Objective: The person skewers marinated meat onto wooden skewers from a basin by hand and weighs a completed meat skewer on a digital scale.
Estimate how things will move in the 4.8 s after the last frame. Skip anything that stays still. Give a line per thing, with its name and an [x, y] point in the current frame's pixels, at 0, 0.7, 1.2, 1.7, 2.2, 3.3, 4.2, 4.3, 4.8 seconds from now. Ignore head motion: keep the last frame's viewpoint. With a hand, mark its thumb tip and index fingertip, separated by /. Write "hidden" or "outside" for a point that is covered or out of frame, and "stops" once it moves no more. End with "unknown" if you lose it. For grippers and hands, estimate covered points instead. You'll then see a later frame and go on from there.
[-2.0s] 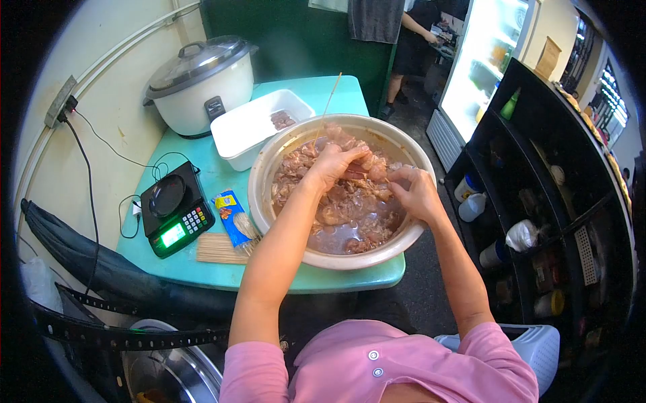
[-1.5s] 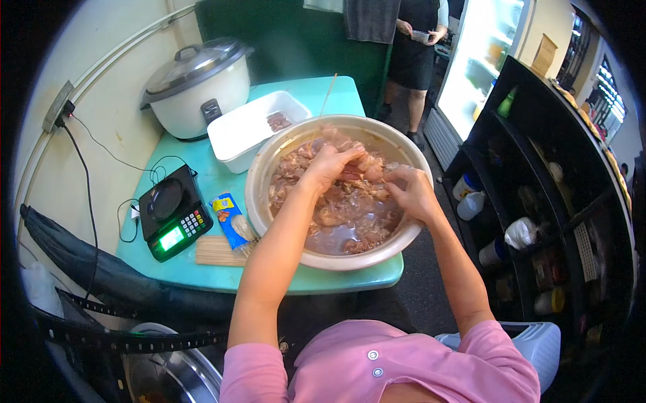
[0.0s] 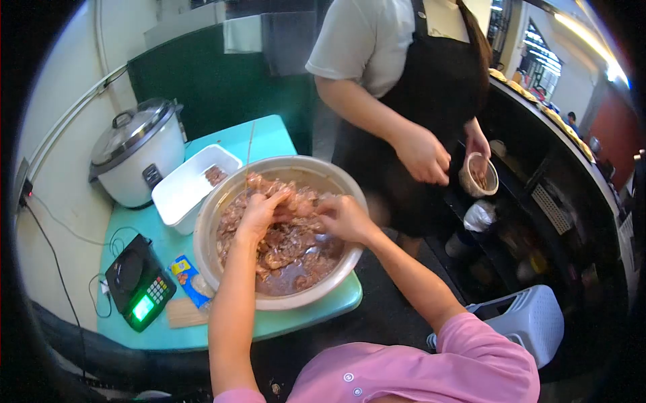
wooden skewer loaded with meat: [283, 195] [280, 196] [278, 197] [279, 185] [133, 239] [126, 268] stops
left hand: [285, 188]/[291, 193] [285, 187]/[289, 191] [289, 187]/[289, 187] [287, 183]/[291, 182] [298, 207]/[295, 179] [294, 205]/[297, 202] [264, 199]/[260, 190] [219, 172]/[214, 166] [143, 251]/[151, 245]
right hand: [321, 216]/[319, 210] [321, 215]/[318, 210] [319, 215]/[318, 208] [324, 201]/[324, 198] [166, 223]/[167, 219] [148, 234]/[148, 228] [300, 160]/[300, 157] [301, 160]/[300, 157] [297, 162]/[294, 160]

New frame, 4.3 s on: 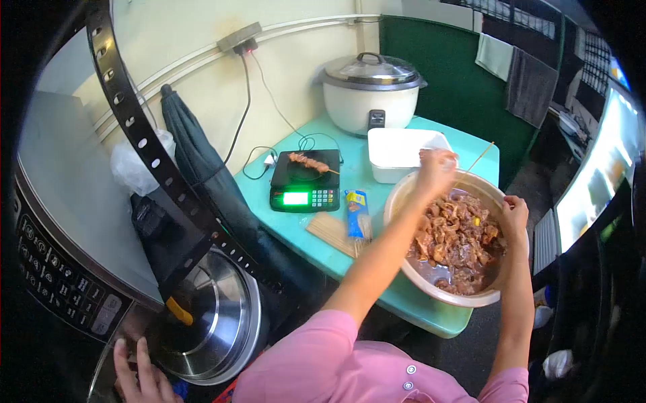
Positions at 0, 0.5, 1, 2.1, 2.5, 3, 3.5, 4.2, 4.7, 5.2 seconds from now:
wooden skewer loaded with meat: [311, 163] [312, 164] [359, 125] [526, 205] [488, 209] [476, 216] [507, 211] [515, 214] [514, 213] [506, 212]
piece of marinated meat: hidden hidden hidden hidden hidden hidden hidden [484, 256] [476, 229] [467, 207]
left hand: [456, 160]/[453, 153] [333, 163]/[343, 165] [375, 149]/[378, 152] [464, 175]/[469, 175] [452, 162]/[461, 165] [453, 175]/[455, 173] [455, 210]/[453, 202] [471, 267]/[475, 262] [481, 241]/[480, 239] [473, 198]/[474, 199]
right hand: [507, 199]/[507, 196] [504, 198]/[502, 195] [501, 195]/[499, 192] [505, 232]/[507, 225] [493, 239]/[495, 234] [486, 243]/[487, 237] [505, 245]/[506, 241] [504, 250]/[504, 245] stops

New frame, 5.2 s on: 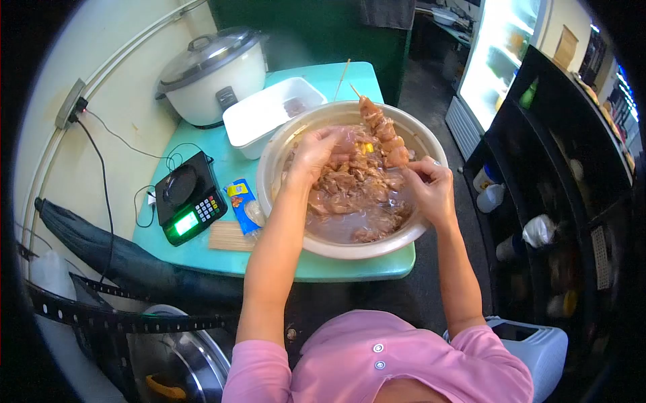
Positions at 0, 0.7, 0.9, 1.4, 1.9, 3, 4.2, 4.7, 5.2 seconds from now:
wooden skewer loaded with meat: [384, 132] [361, 159] [362, 159] [361, 159] [362, 159] [363, 160] [362, 158] stops
piece of marinated meat: [343, 142] [313, 139] [313, 139] [312, 139] [313, 139] [320, 140] [326, 137] stops
left hand: [346, 130]/[348, 129] [310, 119]/[312, 115] [311, 119]/[312, 115] [312, 120]/[311, 115] [310, 119]/[311, 115] [319, 119]/[323, 117] [326, 120]/[328, 118] [313, 116]/[320, 116] [317, 118]/[323, 120]
right hand: [405, 170]/[406, 166] [395, 181]/[393, 175] stops

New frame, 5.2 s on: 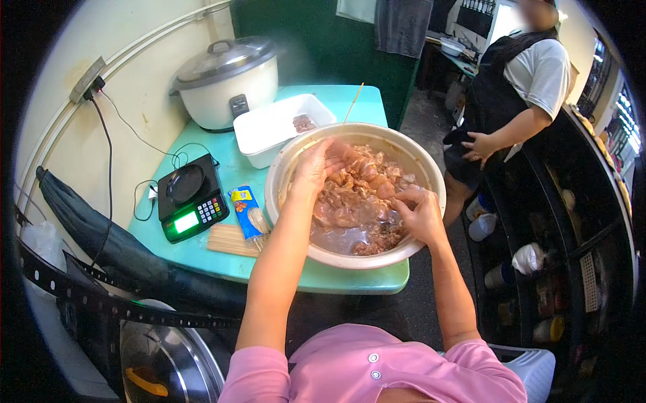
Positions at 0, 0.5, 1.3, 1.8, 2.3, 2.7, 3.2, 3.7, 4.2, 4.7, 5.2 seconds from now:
left hand: [330, 135]/[335, 137] [336, 137]/[338, 138] [349, 147]/[348, 141] [345, 144]/[344, 139] [343, 143]/[342, 138] [339, 140]/[342, 137] [335, 138]/[337, 134] stops

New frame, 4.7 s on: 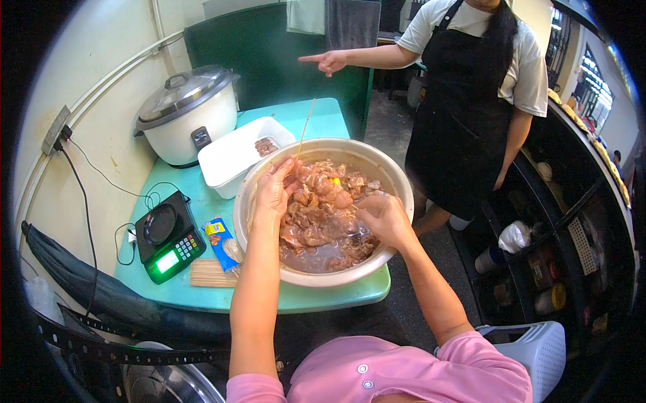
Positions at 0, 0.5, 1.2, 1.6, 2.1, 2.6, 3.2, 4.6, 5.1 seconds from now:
wooden skewer loaded with meat: [325, 186] [325, 187] [324, 187] [324, 187] [323, 188] [322, 188] [322, 188] [334, 175] [336, 178]
piece of marinated meat: [290, 167] [289, 168] [289, 168] [291, 168] [290, 167] [289, 168] [289, 168] [308, 151] [309, 152]
left hand: [290, 158]/[290, 153] [291, 158]/[291, 154] [291, 159]/[290, 156] [286, 155]/[290, 157] [278, 154]/[287, 156] [278, 155]/[287, 155] [278, 156]/[287, 155] [313, 144]/[315, 146] [318, 145]/[318, 147]

